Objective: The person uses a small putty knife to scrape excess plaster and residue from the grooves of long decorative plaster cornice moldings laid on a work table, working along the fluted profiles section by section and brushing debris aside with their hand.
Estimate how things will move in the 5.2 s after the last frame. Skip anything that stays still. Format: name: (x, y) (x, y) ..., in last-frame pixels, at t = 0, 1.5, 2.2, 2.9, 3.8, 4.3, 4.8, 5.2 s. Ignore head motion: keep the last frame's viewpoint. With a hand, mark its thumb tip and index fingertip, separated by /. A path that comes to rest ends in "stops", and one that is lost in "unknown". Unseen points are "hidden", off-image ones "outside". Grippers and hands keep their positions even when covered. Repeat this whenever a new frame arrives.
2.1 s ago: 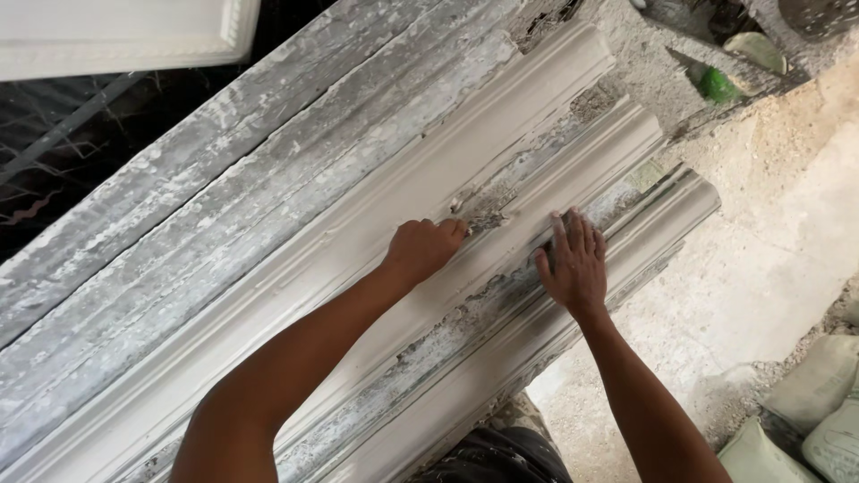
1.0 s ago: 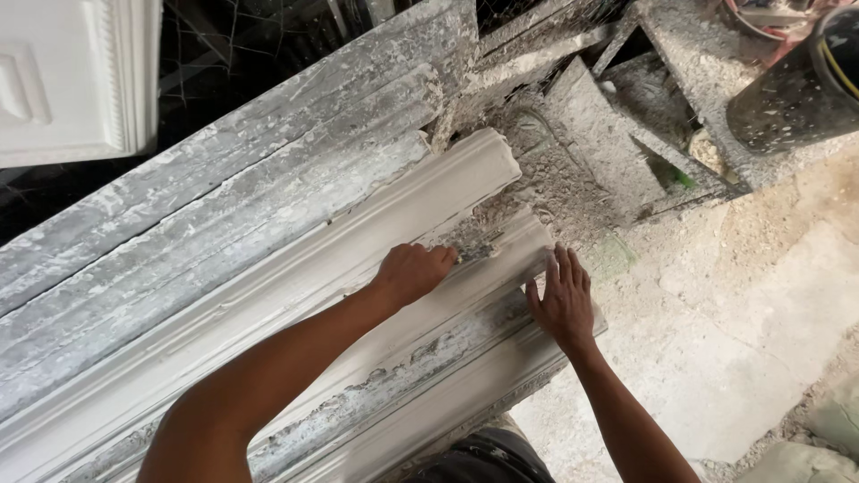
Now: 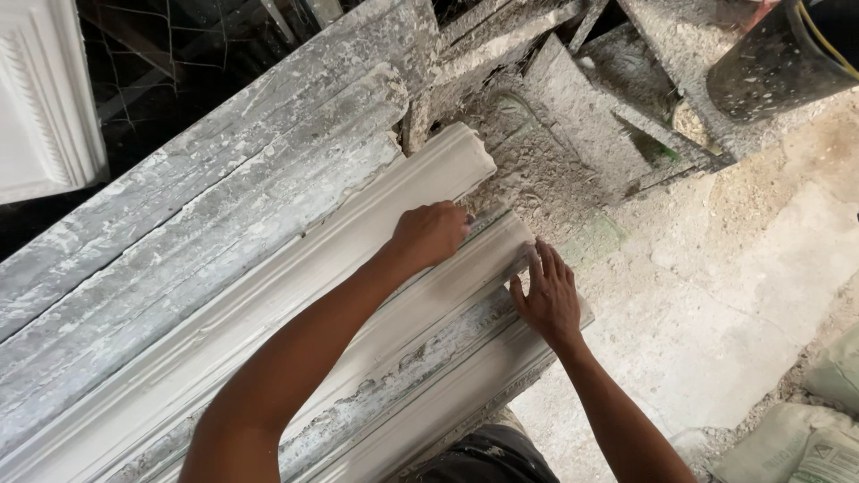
small putty knife with purple handle: (468, 220) outside outside outside outside outside outside outside
left hand: (464, 232)/(460, 225) outside outside outside outside outside outside outside
right hand: (513, 278)/(534, 244) outside outside outside outside outside outside outside

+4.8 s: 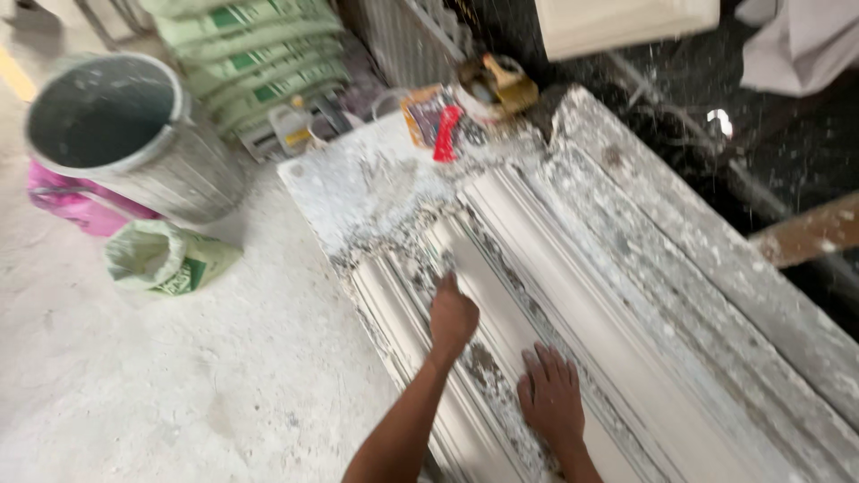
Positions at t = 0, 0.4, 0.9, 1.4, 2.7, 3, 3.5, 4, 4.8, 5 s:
small putty knife with purple handle: (447, 271) (430, 261) (437, 354) (435, 353) (442, 285) (469, 332) (498, 375) (517, 406) (522, 412) outside
left hand: (446, 284)/(438, 255) (434, 271)/(428, 245) (430, 371)/(429, 355) (428, 380)/(425, 348) (409, 280)/(430, 285) (439, 319)/(455, 326) (466, 367)/(481, 372) (484, 396)/(501, 402) (487, 404)/(501, 409) (541, 480)/(544, 482)
right hand: (525, 377)/(528, 353) (524, 371)/(527, 348) (522, 368)/(526, 342) (527, 373)/(532, 349) outside outside outside stops

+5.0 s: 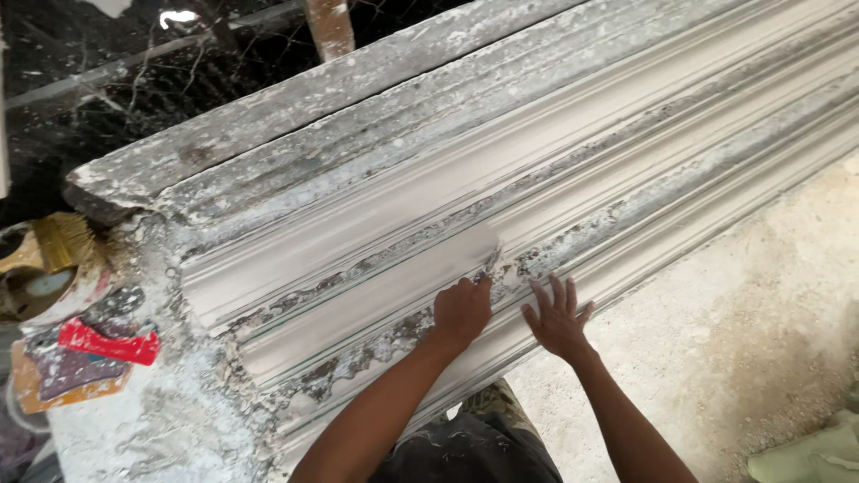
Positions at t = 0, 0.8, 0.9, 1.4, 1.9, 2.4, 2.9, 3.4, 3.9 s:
small putty knife with purple handle: (486, 268) (494, 256) (497, 252) (539, 233) (569, 215) (604, 200) (632, 189) (632, 185) (643, 178)
left hand: (481, 293)/(482, 288) (488, 285)/(486, 268) (493, 281)/(493, 264) (533, 255)/(531, 247) (566, 236)/(563, 229) (600, 222)/(596, 215) (630, 212)/(627, 202) (626, 209)/(623, 201) (644, 196)/(640, 186)
right hand: (521, 308)/(531, 280) (574, 275)/(576, 251) (621, 231)/(630, 211) (630, 211)/(637, 189) (632, 209)/(639, 185) (634, 212)/(644, 192) (640, 216)/(655, 195) (738, 175)/(750, 157) (748, 138)/(753, 122)

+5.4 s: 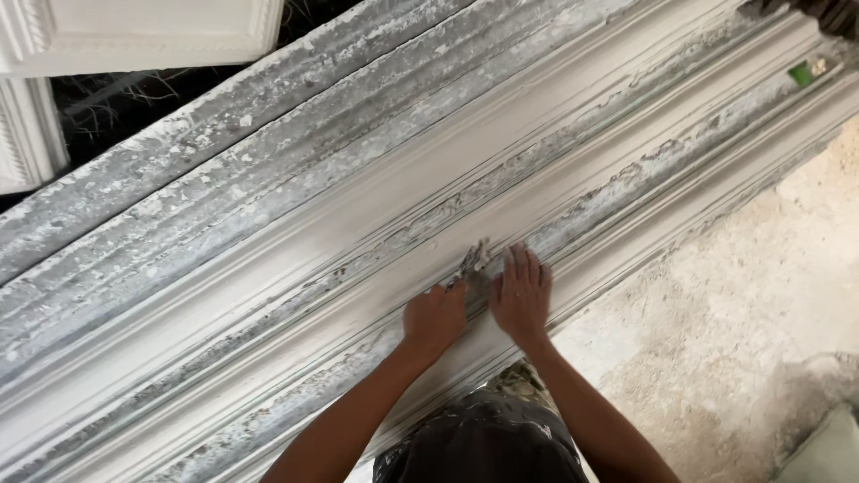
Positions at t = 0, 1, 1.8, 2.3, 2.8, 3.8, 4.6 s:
small putty knife with purple handle: (466, 268) (503, 243) (549, 223) (575, 207) (584, 203) (629, 176) (635, 162)
left hand: (457, 301)/(461, 287) (490, 275)/(492, 259) (539, 258)/(541, 240) (567, 238)/(566, 225) (583, 225)/(581, 214) (621, 197)/(617, 191) (633, 187)/(630, 178)
right hand: (498, 277)/(509, 249) (599, 204)/(602, 178) (606, 208)/(609, 182) (656, 193)/(659, 168) (704, 133)/(707, 108) (703, 132)/(708, 109) (744, 113)/(753, 90)

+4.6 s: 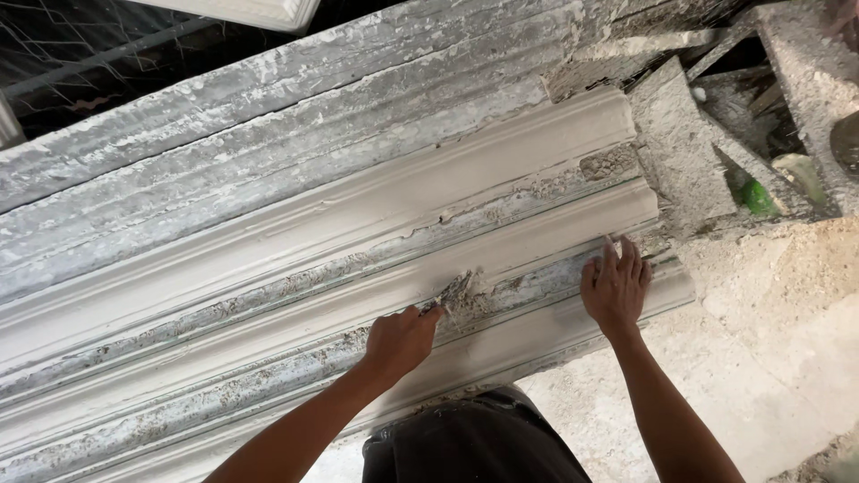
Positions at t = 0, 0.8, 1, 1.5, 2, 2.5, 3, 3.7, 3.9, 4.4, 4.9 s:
small putty knife with purple handle: (447, 297) (450, 301) (456, 296) (460, 294) (466, 295) (518, 274) (524, 273) (574, 256) (557, 260) (608, 243) (637, 235)
left hand: (430, 325)/(439, 311) (429, 330)/(439, 312) (430, 331)/(440, 314) (442, 323)/(450, 308) (460, 323)/(466, 305) (492, 303)/(498, 289) (512, 301)/(517, 287) (554, 282)/(560, 270) (556, 287)/(560, 270) (585, 270)/(587, 264) (628, 256)/(624, 256)
right hand: (592, 262)/(609, 239) (592, 262)/(607, 237) (593, 262)/(610, 238) (593, 262)/(609, 236) (592, 264)/(611, 240) (588, 263)/(606, 236) (628, 245)/(655, 218) (625, 250)/(648, 223) (624, 250)/(646, 227) (627, 252)/(651, 228) (646, 250)/(668, 226)

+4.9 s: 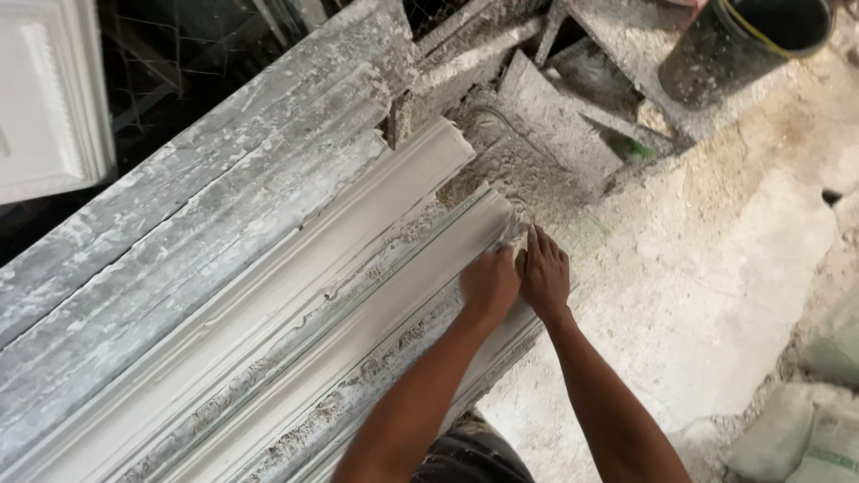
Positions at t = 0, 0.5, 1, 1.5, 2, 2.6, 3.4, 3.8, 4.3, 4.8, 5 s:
small putty knife with purple handle: (507, 240) (313, 405) outside outside outside outside outside outside outside outside outside
left hand: (507, 262)/(506, 262) (327, 437)/(314, 409) outside outside outside outside outside outside outside outside outside
right hand: (521, 249)/(532, 221) (435, 236)/(446, 219) (253, 444)/(260, 427) outside outside outside outside outside outside outside outside

